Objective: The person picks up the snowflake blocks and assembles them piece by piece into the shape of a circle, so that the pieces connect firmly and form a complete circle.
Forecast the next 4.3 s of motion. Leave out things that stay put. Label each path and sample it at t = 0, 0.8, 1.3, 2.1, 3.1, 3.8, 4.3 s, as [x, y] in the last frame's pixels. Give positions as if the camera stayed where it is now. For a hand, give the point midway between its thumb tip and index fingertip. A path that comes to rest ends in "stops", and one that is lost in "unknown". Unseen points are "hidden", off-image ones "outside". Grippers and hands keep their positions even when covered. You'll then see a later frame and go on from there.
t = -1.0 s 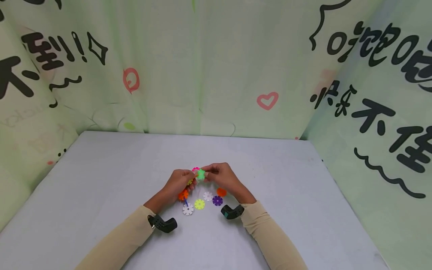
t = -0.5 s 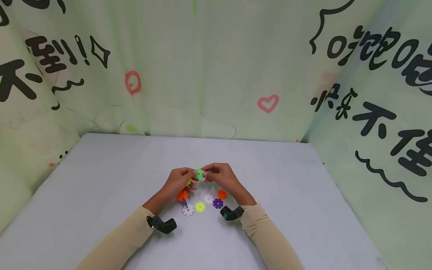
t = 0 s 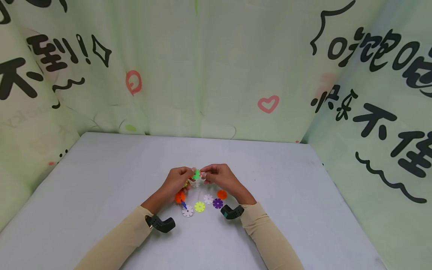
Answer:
green snowflake block: [196, 175] [189, 175] [187, 174] [187, 174] [190, 174] stops

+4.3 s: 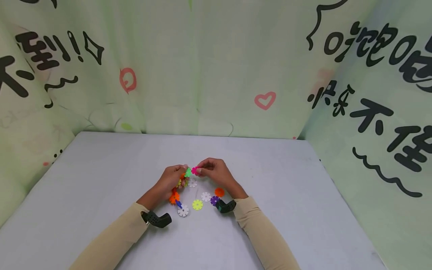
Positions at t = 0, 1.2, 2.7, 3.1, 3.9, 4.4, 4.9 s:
multicolored chain of snowflake blocks: [175, 196] [172, 197] [165, 199] [165, 200] [168, 200] [172, 199] [173, 200]
green snowflake block: [188, 173] [184, 172] [170, 175] [169, 173] [176, 178] [180, 178] [181, 179]
pink snowflake block: [195, 171] [190, 171] [177, 172] [178, 172] [183, 172] [185, 172] [185, 177]
yellow snowflake block: [184, 182] [184, 182] [181, 183] [183, 182] [189, 174] [196, 169] [195, 171]
left hand: [195, 167] [192, 167] [180, 166] [187, 172] [190, 171] [193, 170] [195, 172]
right hand: [204, 168] [199, 171] [190, 179] [191, 181] [197, 170] [203, 166] [202, 167]

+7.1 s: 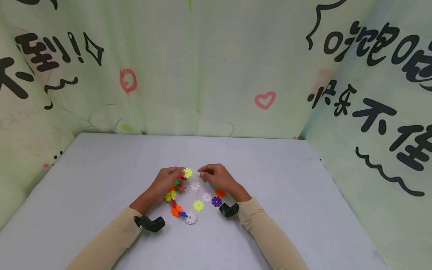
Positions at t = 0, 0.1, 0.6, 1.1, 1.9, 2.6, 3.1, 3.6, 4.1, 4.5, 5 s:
multicolored chain of snowflake blocks: [171, 198] [171, 198] [169, 198] [170, 201] [172, 202] [174, 202] [175, 203] [175, 203] [171, 205] [172, 210] [173, 210]
green snowflake block: [177, 182] [176, 182] [174, 183] [175, 187] hidden hidden hidden [179, 188] [174, 190] [171, 194] [173, 194]
pink snowflake block: [182, 178] [181, 178] [179, 179] hidden hidden [184, 182] [184, 182] [183, 182] [178, 182] [175, 186] [176, 187]
yellow snowflake block: [188, 173] [186, 173] [185, 174] [185, 176] [187, 177] [188, 177] [188, 178] [188, 176] [183, 177] [179, 179] [181, 181]
white snowflake block: [195, 186] [195, 186] [194, 186] [197, 186] [198, 180] [197, 179] [194, 178] [195, 175] [191, 176] [187, 177] [187, 177]
right hand: [206, 172] [205, 175] [201, 183] [202, 185] [205, 177] [203, 176] [200, 178] [202, 177] [210, 180] [219, 181] [227, 186]

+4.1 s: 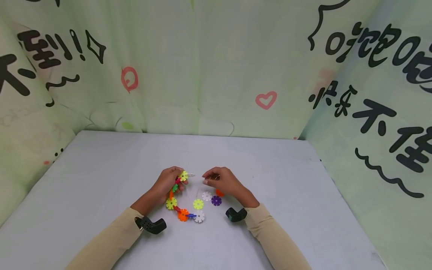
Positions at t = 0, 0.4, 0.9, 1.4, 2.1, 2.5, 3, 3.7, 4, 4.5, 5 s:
multicolored chain of snowflake blocks: [171, 203] [172, 208] [174, 208] [176, 210] [176, 211] [178, 211] [178, 211] [181, 213] stops
green snowflake block: [175, 188] [172, 192] [173, 193] [175, 195] [175, 195] [177, 195] [176, 195] [178, 197] [178, 197] [176, 199] [174, 201]
pink snowflake block: [179, 181] [175, 185] [176, 186] [179, 188] [179, 188] [181, 189] [181, 189] hidden hidden hidden [177, 194]
yellow snowflake block: [184, 175] [180, 178] [181, 180] [183, 181] [184, 181] [185, 182] [186, 183] [187, 184] [187, 184] [183, 185] [181, 185]
orange snowflake block: [219, 194] [219, 194] [220, 192] [220, 191] [219, 187] [211, 181] [202, 176] [200, 179] [199, 178] [197, 178] [191, 178]
left hand: [190, 170] [188, 172] [195, 172] [197, 175] [198, 175] [199, 176] [199, 176] [200, 177] [201, 177] [198, 179] [197, 175]
right hand: [210, 179] [220, 180] [227, 186] [225, 189] [225, 183] [218, 177] [209, 173] [207, 174] [206, 174] [207, 172] [215, 178]

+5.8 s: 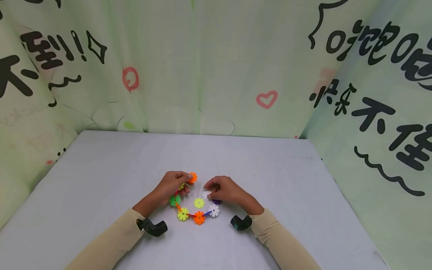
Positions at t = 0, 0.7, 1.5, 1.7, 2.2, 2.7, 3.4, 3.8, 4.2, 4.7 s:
white snowflake block: [207, 194] [208, 195] [203, 183] [203, 180] [201, 178] [201, 180] [199, 178] [198, 178] [198, 179] [195, 178]
right hand: [212, 192] [213, 194] [211, 183] [210, 180] [210, 179] [209, 180] [207, 180] [209, 187] [205, 198] [204, 201]

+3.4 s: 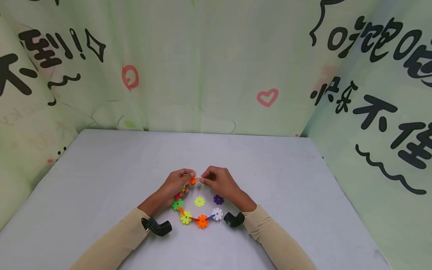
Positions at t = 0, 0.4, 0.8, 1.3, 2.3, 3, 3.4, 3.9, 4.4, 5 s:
multicolored chain of snowflake blocks: [186, 218] [185, 216] [183, 216] [182, 216] [187, 222] [191, 220] [191, 222] [195, 221] [201, 219] [202, 220]
green snowflake block: [177, 204] [176, 203] [175, 203] [173, 203] [176, 210] [179, 210] [180, 212] [183, 211] [188, 212] [187, 214]
pink snowflake block: [178, 197] [177, 195] [176, 195] [174, 195] [176, 201] [178, 201] [179, 203] [181, 203] [185, 204] [184, 207]
yellow snowflake block: [184, 190] [182, 188] [180, 187] [177, 187] [176, 193] [178, 193] [179, 194] [180, 195] [183, 196] [182, 199]
yellow snowflake block: [200, 201] [200, 201] [198, 202] [199, 201] [205, 185] [205, 177] stops
right hand: [207, 179] [210, 185] [205, 196] [205, 200] [211, 182] [212, 174] [209, 173] [210, 174] [212, 174] [216, 182]

